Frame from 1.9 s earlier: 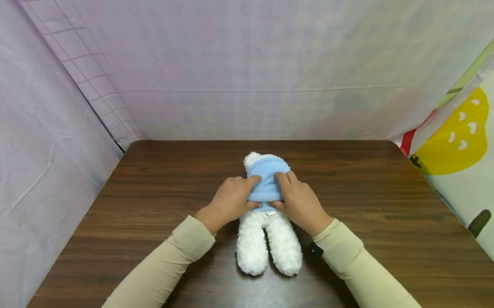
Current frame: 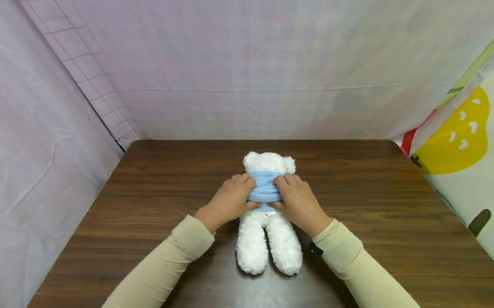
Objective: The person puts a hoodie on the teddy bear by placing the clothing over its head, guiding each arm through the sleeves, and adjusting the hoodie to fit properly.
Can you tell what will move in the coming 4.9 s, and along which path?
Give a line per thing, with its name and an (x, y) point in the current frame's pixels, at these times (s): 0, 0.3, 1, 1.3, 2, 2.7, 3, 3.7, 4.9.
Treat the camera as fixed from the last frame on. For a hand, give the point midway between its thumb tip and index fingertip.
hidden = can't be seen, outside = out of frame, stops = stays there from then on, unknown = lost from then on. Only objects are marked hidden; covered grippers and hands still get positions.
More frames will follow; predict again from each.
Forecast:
white teddy bear: (267, 216) (267, 215) (267, 210) (266, 212) (266, 209) (267, 209) (269, 210) (271, 210) (282, 202)
light blue toy hoodie: (266, 188) (265, 187) (267, 182) (267, 183) (267, 181) (268, 181) (269, 181) (269, 183) (274, 174)
left hand: (263, 198) (265, 194) (258, 201) (259, 205) (259, 204) (257, 201) (260, 204) (259, 194) (266, 187)
right hand: (278, 194) (277, 191) (280, 202) (280, 206) (280, 204) (287, 203) (289, 205) (298, 188) (301, 181)

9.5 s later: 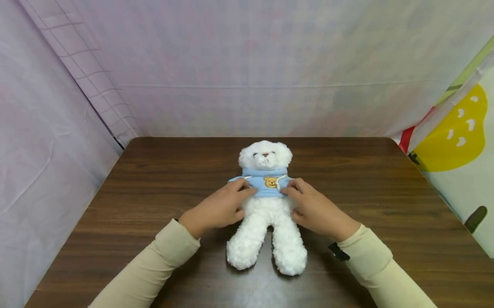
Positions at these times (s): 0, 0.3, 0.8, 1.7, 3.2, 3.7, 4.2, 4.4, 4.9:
left hand: (259, 197) (259, 200) (257, 200) (260, 200) (260, 202) (274, 202) stops
right hand: (293, 198) (292, 201) (293, 202) (290, 200) (296, 202) (300, 187) (295, 193) (295, 197) (298, 193)

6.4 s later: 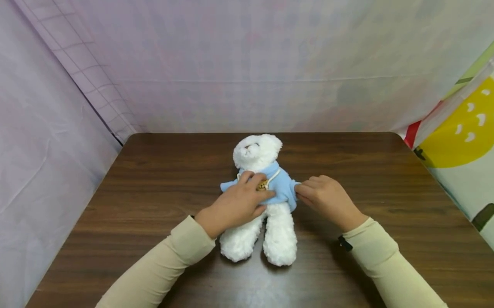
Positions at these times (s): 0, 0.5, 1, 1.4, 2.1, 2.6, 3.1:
left hand: (279, 199) (280, 199) (263, 202) (266, 199) (271, 198) (262, 206) (269, 180)
right hand: (302, 192) (297, 189) (308, 177) (306, 184) (306, 182) (319, 177) (309, 184)

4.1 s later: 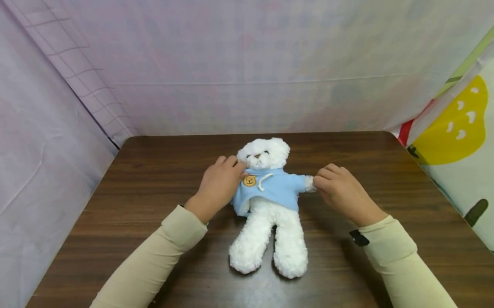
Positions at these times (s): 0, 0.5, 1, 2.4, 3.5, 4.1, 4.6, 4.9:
left hand: (253, 172) (269, 184) (278, 192) (273, 194) (266, 192) (263, 187) (265, 188) (249, 187)
right hand: (322, 186) (314, 186) (306, 186) (287, 188) (284, 192) (281, 189) stops

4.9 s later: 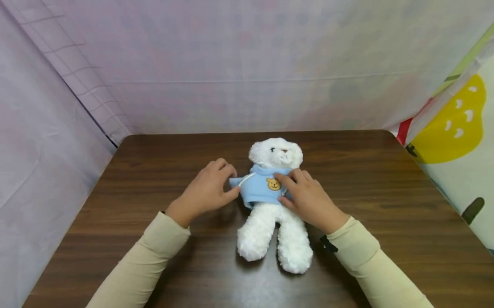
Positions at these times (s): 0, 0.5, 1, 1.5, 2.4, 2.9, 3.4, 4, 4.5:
right hand: (283, 186) (283, 187) (283, 187) (283, 187) (283, 187) (285, 186) (297, 181) (303, 185) (281, 184)

